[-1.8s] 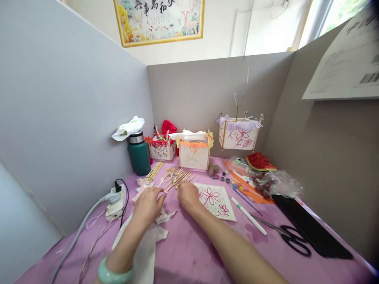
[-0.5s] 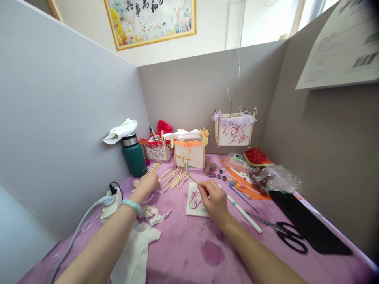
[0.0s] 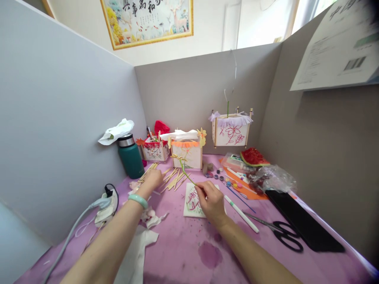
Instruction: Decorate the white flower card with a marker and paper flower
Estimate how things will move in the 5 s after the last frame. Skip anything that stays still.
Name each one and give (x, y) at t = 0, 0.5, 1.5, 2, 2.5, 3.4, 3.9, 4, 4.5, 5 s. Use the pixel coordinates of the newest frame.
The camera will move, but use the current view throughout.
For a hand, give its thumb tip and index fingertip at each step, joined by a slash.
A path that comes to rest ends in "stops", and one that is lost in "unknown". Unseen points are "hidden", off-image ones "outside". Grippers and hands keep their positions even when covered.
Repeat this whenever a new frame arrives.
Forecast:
yellow paper flower with green stem: (184, 171) (184, 171) (184, 173) (183, 174) (182, 172) (193, 167) (192, 167) (195, 165) (184, 171) (188, 177)
bunch of wooden sticks: (174, 179) (174, 179) (174, 179) (170, 168) (165, 154) hidden hidden (161, 177) stops
left hand: (165, 175)/(161, 176) (175, 167)/(171, 172) (163, 177)/(160, 170) unknown
right hand: (198, 187)/(196, 187) (199, 187)/(196, 187) (198, 188)/(195, 188) (198, 188)/(195, 188) (199, 187)/(195, 187) (206, 181)/(202, 181) (207, 180)/(204, 182) (208, 178)/(206, 182) (196, 184)/(195, 187) (199, 185)/(196, 186)

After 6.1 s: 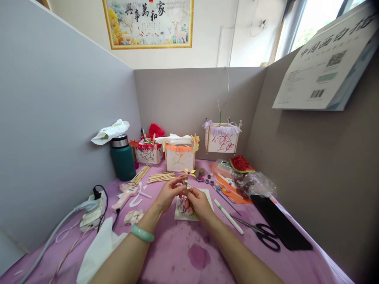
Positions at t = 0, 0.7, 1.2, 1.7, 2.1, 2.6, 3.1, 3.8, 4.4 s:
yellow paper flower with green stem: (187, 181) (193, 181) (189, 183) (188, 183) (185, 188) (185, 190) (185, 191) (186, 184) (187, 181)
left hand: (186, 186)/(187, 179) (190, 185)/(187, 178) (189, 189)/(190, 184) (187, 186)/(188, 183) (179, 182)/(180, 175) (179, 182)/(182, 183) (179, 183)/(179, 184) (182, 183)/(183, 177) (182, 181)/(179, 177)
right hand: (185, 191)/(184, 196) (191, 188)/(192, 190) (192, 190)/(190, 189) (191, 188)/(190, 189) (187, 193)/(186, 192) (189, 197)/(189, 197) (189, 199)/(189, 199) (189, 190)/(188, 192) (193, 190)/(191, 188)

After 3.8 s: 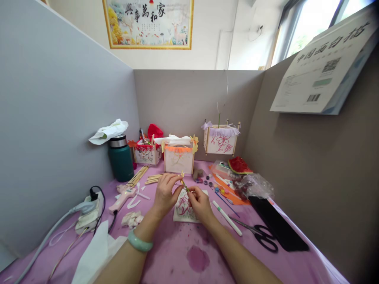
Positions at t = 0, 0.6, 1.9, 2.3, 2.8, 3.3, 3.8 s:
yellow paper flower with green stem: (185, 185) (186, 182) (181, 187) (182, 188) (180, 192) (182, 191) (183, 190)
left hand: (181, 184)/(183, 178) (182, 182)/(178, 178) (172, 176)/(173, 180) (176, 180)/(176, 176) (174, 180)/(178, 179) (174, 184)/(176, 183) (176, 182)/(179, 181)
right hand: (188, 191)/(187, 193) (192, 191)/(190, 189) (188, 194)/(186, 193) (189, 195)/(185, 191) (180, 199)/(176, 203) (184, 197)/(184, 206) (185, 197)/(183, 201)

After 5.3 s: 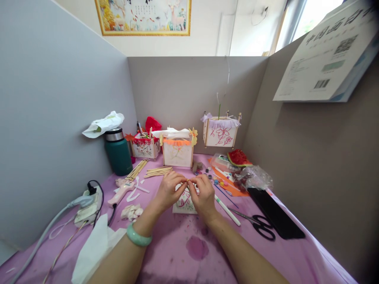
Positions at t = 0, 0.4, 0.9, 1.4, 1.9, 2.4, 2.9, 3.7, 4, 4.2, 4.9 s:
yellow paper flower with green stem: (187, 184) (188, 184) (193, 203) (191, 200) (193, 200) (193, 197) (193, 198) (180, 184) (185, 175) (180, 177) (173, 174)
left hand: (187, 183)/(188, 183) (187, 181)/(186, 184) (188, 183)/(186, 187) (186, 183)/(184, 185) (189, 184)/(187, 187) (187, 182)/(185, 186) (186, 183)/(186, 187) (175, 172)/(177, 172) (177, 171)/(176, 165) (181, 174)/(182, 181) (171, 168)/(173, 172)
right hand: (191, 183)/(189, 183) (191, 181)/(190, 181) (191, 182)/(191, 186) (187, 184)/(187, 184) (190, 183)/(190, 186) (188, 182)/(188, 184) (190, 183)/(189, 185) (179, 194)/(173, 198) (184, 186)/(180, 192) (183, 189)/(183, 194) (182, 188)/(179, 194)

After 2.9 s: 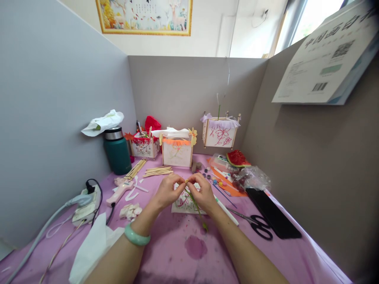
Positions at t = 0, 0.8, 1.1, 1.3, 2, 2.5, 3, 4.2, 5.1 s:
yellow paper flower with green stem: (192, 197) (180, 184) (184, 175) (179, 176) (172, 174) (177, 169) (181, 172) stops
left hand: (186, 183)/(185, 187) (175, 172)/(177, 172) (176, 170)/(175, 165) (181, 173)/(181, 181) (171, 168)/(172, 171) (180, 175)/(182, 177) (181, 177)/(178, 174) (186, 181)/(186, 180) (178, 173)/(178, 173)
right hand: (190, 183)/(188, 185) (178, 194)/(172, 198) (184, 186)/(179, 192) (182, 189)/(182, 194) (181, 188)/(178, 194) (183, 187)/(179, 194) (185, 187)/(180, 190) (185, 182)/(184, 189) (184, 184)/(183, 192)

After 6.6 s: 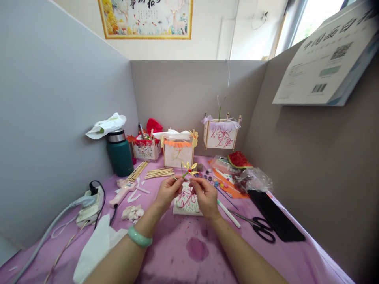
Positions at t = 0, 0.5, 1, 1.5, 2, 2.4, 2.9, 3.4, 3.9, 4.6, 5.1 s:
yellow paper flower with green stem: (187, 173) (191, 178) (189, 182) (192, 186) (195, 190) (168, 166) (153, 155) (160, 152) hidden hidden hidden
white card with flower drawing: (191, 200) (191, 200) (191, 200) (191, 200) (191, 200) (191, 200) (191, 200) (191, 200) (191, 200) (190, 182) (189, 175)
left hand: (183, 178)/(185, 181) (186, 182)/(188, 180) (186, 186)/(188, 191) (187, 189)/(190, 193) (189, 192)/(189, 198) (171, 169)/(168, 173) (157, 159)/(156, 159) (159, 160)/(157, 158) (174, 172)/(174, 170) (173, 177)/(174, 170) unknown
right hand: (193, 181)/(190, 181) (202, 185)/(192, 185) (201, 179)/(193, 183) (202, 173)/(198, 181) (199, 177)/(197, 182) (207, 169)/(202, 174) (202, 172)/(198, 179) (207, 169)/(203, 176) (212, 179)/(209, 183) (209, 177)/(208, 174) (206, 183)/(203, 176)

